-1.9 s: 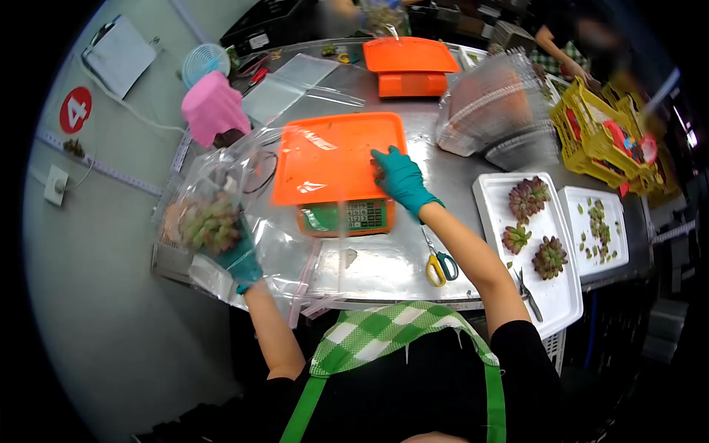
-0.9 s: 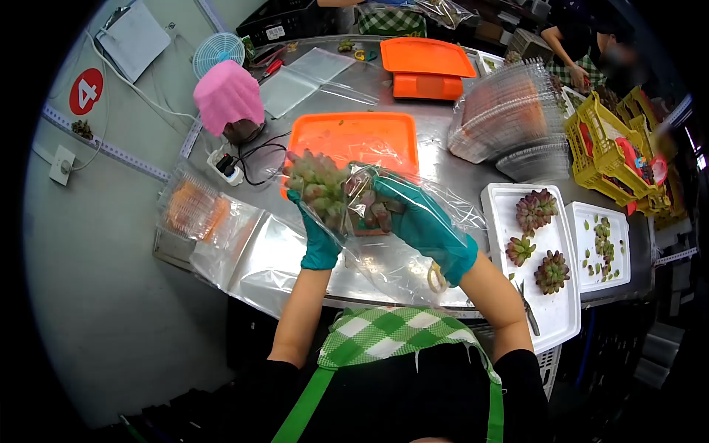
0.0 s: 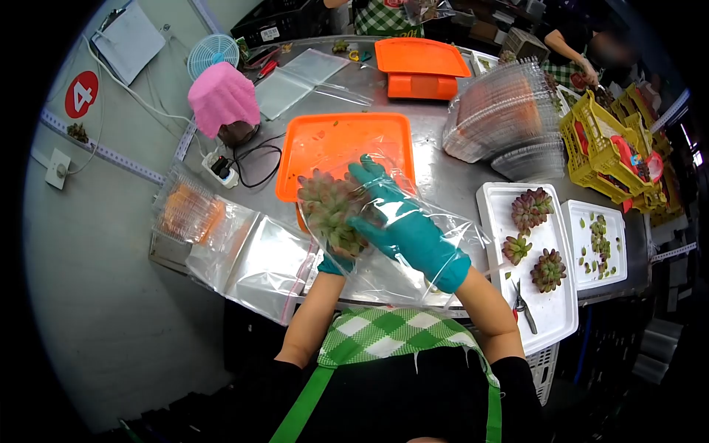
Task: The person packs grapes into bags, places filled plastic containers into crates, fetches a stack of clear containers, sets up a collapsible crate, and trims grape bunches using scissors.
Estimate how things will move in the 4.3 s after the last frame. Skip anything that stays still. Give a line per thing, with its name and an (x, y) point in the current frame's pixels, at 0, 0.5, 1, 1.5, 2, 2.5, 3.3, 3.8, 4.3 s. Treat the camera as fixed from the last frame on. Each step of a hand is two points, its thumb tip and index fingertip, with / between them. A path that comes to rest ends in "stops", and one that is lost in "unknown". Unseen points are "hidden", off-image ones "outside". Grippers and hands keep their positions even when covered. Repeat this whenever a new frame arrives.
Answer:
clear plastic bag of grapes: (343, 213) (325, 180) (382, 172) (397, 169) (397, 163) (435, 230) (390, 247) (285, 272) hidden
small bunch of green-red grapes: (366, 199) (334, 146) hidden hidden hidden hidden hidden hidden hidden
clear clamshell container with label and orange pad: (191, 210) (191, 210) (191, 210) (191, 210) (191, 210) (191, 210) (191, 210) (191, 210) (173, 213)
left hand: (371, 214)/(356, 186) (305, 179)/(323, 163) (382, 186)/(390, 168) (410, 186)/(384, 161) (367, 158)/(389, 152) (450, 213)/(427, 179) (355, 226)/(404, 218) (291, 253)/(258, 231) unknown
right hand: (358, 221)/(358, 171) (482, 209)/(507, 182) (358, 236)/(362, 175) (533, 274)/(534, 278) (560, 146)/(545, 116) (458, 204)/(430, 185) (407, 223)/(401, 206) (289, 232)/(282, 218) (161, 203)/(157, 196)

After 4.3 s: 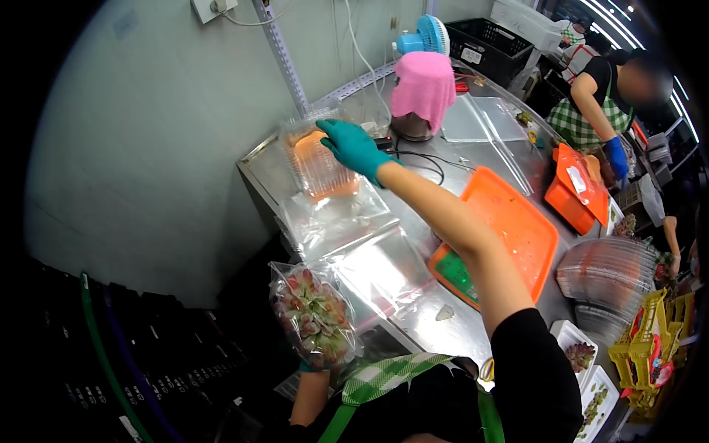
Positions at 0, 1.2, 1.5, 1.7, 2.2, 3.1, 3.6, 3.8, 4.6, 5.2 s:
clear plastic bag of grapes: hidden hidden hidden hidden (550, 373) (536, 367) (543, 374) (540, 372) (540, 372) (526, 365)
clear clamshell container with label and orange pad: (321, 157) (548, 291) (531, 344) (527, 352) (547, 371) (545, 368) (541, 360) (542, 360) (536, 367) (525, 364)
right hand: (324, 141)/(322, 128) (543, 350)/(548, 343) (520, 380)/(522, 380) (521, 387)/(522, 384) (555, 398)/(560, 392) (543, 395)/(546, 393) (534, 383)/(545, 386) (533, 384)/(546, 387) (524, 389)/(544, 385) (527, 391)/(523, 388)

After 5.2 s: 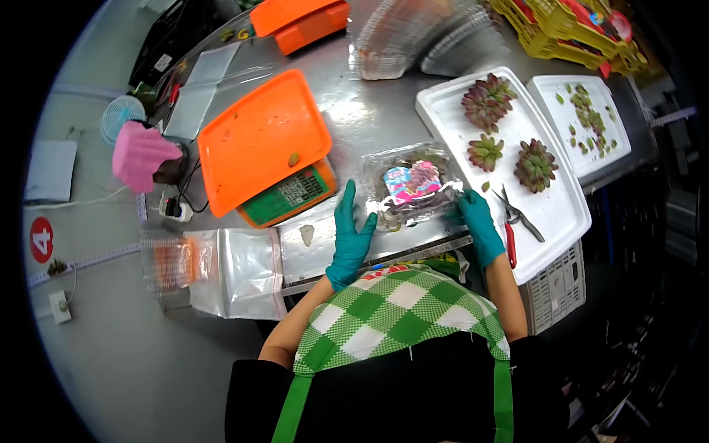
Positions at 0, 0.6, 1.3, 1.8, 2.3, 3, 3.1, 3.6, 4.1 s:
empty black plastic crate: hidden hidden hidden hidden (351, 422) outside outside outside outside
left hand: (374, 213)/(354, 185) (377, 217)/(386, 222) (381, 227)/(389, 232) (370, 212)/(371, 220) (356, 269)/(363, 268) (381, 415)/(371, 423) (398, 429)/outside (447, 409)/(445, 409) (450, 419)/(446, 419)
right hand: (459, 195)/(454, 196) (454, 207)/(455, 203) (299, 168)/(285, 162) (485, 139)/(491, 113) (389, 204)/(376, 198) (340, 374)/(332, 374) (342, 392)/(337, 392) (387, 405)/(380, 395) (402, 411)/(395, 400)

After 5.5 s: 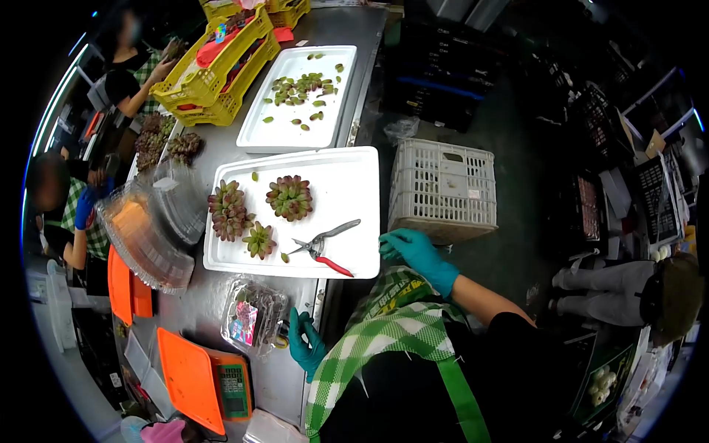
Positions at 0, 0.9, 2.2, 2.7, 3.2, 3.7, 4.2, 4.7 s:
left hand: (306, 323)/(292, 311) (335, 356)/(314, 361) (398, 255)/(394, 242) (435, 199)/(437, 189) (485, 182)/(486, 169) (575, 162)/(575, 152) (563, 163)/(557, 160) (532, 92)/(527, 88)
right hand: (388, 236)/(381, 239) (303, 284)/(299, 287) (444, 175)/(432, 176) (513, 184)/(507, 183) (545, 183)/(543, 180) (596, 183)/(594, 181) (585, 154)/(582, 151) (553, 86)/(550, 84)

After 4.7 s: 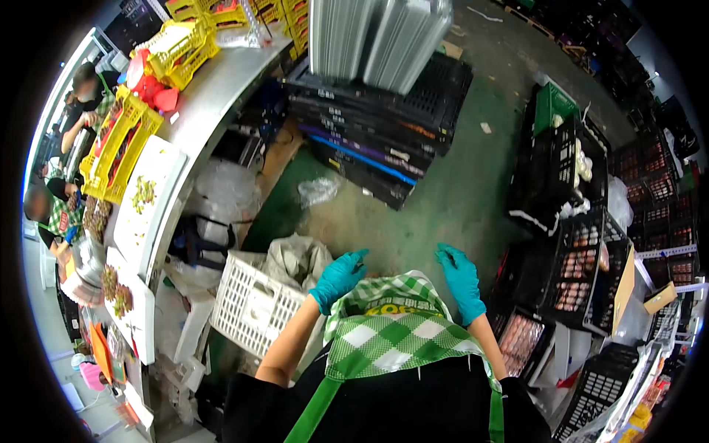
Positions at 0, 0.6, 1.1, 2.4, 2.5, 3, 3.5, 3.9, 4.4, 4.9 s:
tall stack of clear plastic containers: (374, 40) (374, 40) (374, 19) (581, 128) (581, 132) (575, 83) (558, 44) (540, 14) (530, 0) outside
left hand: (363, 269)/(365, 254) (356, 86)/(364, 93) (341, 64)/(355, 57) (544, 96)/(543, 104) (550, 97)/(551, 108) (550, 55)/(552, 65) (534, 30)/(536, 36) (523, 9)/(525, 12) outside outside
right hand: (442, 257)/(443, 247) outside outside (618, 144)/(617, 145) (616, 150)/(614, 152) (607, 102)/(605, 105) (583, 51)/(584, 54) (558, 15)/(559, 18) (547, 0)/(548, 2) outside

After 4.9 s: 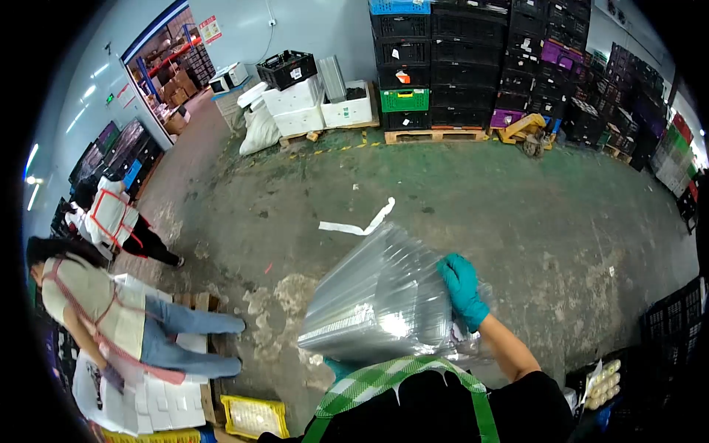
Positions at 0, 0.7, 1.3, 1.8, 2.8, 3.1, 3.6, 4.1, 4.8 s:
tall stack of clear plastic containers: (382, 301) (365, 117) (351, 82) (361, 81) (360, 82) (354, 73) (355, 77) (355, 77) hidden
left hand: (322, 340)/(343, 323) (328, 128)/(340, 131) (324, 82)/(333, 86) (344, 86)/(350, 88) (351, 77)/(356, 82) (344, 68)/(347, 68) (346, 74)/(339, 79) (360, 107)/(362, 111) (374, 166)/(372, 177)
right hand: (441, 266)/(444, 267) (389, 78)/(393, 82) (361, 56)/(363, 59) (355, 57)/(360, 57) (362, 67)/(366, 71) (360, 65)/(363, 69) (366, 67)/(369, 71) (342, 91)/(345, 95) (379, 136)/(380, 141)

